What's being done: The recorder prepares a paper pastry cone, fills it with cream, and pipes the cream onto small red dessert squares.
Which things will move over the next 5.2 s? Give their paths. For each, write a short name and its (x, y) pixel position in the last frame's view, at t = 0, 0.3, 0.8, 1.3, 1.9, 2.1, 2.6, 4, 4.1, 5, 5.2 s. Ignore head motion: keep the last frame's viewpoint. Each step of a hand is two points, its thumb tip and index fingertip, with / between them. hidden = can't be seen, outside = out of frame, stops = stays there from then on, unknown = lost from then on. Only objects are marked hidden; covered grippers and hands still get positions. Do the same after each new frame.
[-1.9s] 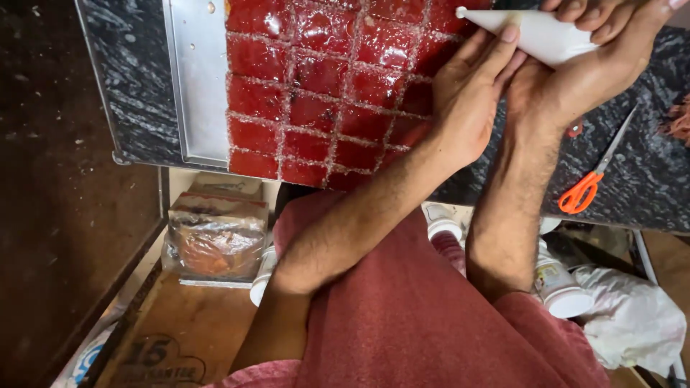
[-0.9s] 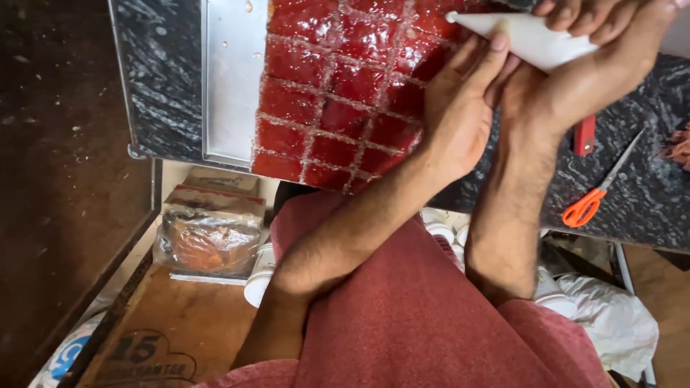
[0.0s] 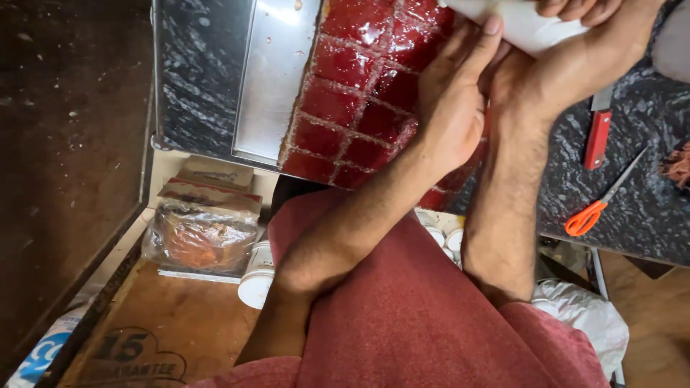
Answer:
white paper piping cone: (523, 22) (516, 18) (515, 15) (510, 9) (457, 27) (511, 51) (502, 49) (567, 84) (567, 88) (570, 129) (599, 143)
left hand: (491, 32)/(495, 10) (483, 25)/(488, 5) (474, 22)/(484, 2) (463, 21)/(471, 1) (427, 41)/(439, 26) (469, 58)/(482, 41) (476, 56)/(487, 49) (544, 88)/(555, 82) (548, 91)/(559, 84) (544, 126)/(555, 119) (565, 138)/(576, 128)
right hand: outside/(596, 27) outside/(591, 10) outside unknown

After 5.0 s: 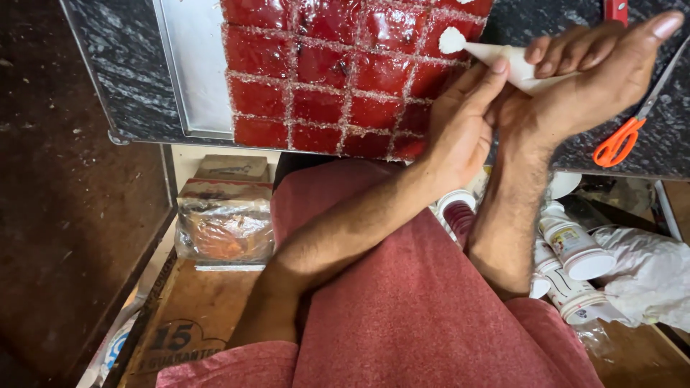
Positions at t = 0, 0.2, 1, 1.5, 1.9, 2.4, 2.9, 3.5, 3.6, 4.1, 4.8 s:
white paper piping cone: (523, 68) (555, 77) (492, 55) (419, 32) (443, 39) (375, 24) (380, 68) (446, 83) (454, 79) (469, 85) (499, 98)
left hand: (495, 70)/(510, 59) (515, 79)/(531, 65) (461, 61)/(476, 46) (395, 40)/(413, 23) (415, 54)/(432, 33) (353, 34)/(373, 15) (368, 77)/(386, 60) (428, 86)/(444, 69) (438, 83)/(452, 72) (449, 87)/(466, 77) (481, 99)/(497, 92)
right hand: (678, 47)/(597, 75) (672, 51)/(590, 73) (618, 33)/(561, 52) outside/(486, 14) outside/(515, 36) outside (479, 27)/(440, 61) (567, 70)/(511, 93) (578, 62)/(521, 86) (603, 62)/(536, 89) (636, 83)/(571, 103)

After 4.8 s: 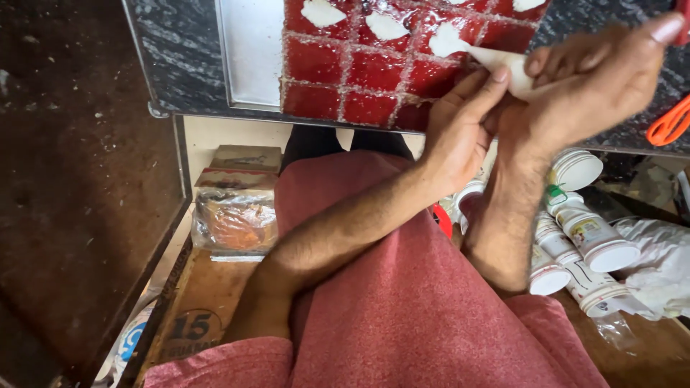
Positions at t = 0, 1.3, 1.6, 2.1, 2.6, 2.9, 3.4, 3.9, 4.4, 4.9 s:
white paper piping cone: (517, 73) (591, 112) (615, 122) (538, 126) (421, 81) (439, 85) (421, 83) (487, 96) (498, 103) (523, 107)
left hand: (497, 75)/(514, 68) (564, 115)/(576, 110) (587, 125)/(598, 120) (521, 142)/(526, 130) (406, 84)/(421, 71) (423, 89)/(439, 79) (405, 90)/(420, 76) (470, 106)/(485, 91) (480, 108)/(495, 98) (506, 114)/(520, 103)
right hand: (674, 46)/(597, 75) outside/(659, 125) outside/(683, 132) (674, 134)/(630, 145) (565, 50)/(498, 95) (593, 58)/(518, 104) (573, 61)/(501, 102) (617, 92)/(567, 117) (634, 101)/(576, 123) (654, 106)/(605, 127)

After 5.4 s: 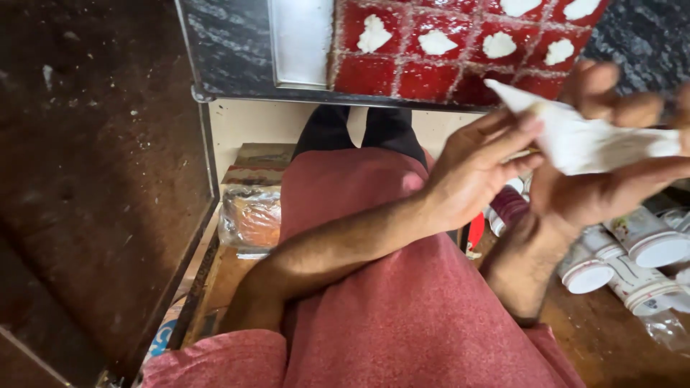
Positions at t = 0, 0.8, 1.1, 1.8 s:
white paper piping cone: (571, 135) (434, 86) (497, 103) (537, 106)
left hand: (526, 131)/(544, 124) (428, 96)/(440, 85) (491, 114)/(503, 105) (531, 117)/(542, 113)
right hand: (687, 150)/(622, 141) (575, 59)/(514, 86) (639, 100)/(579, 112) (686, 111)/(619, 122)

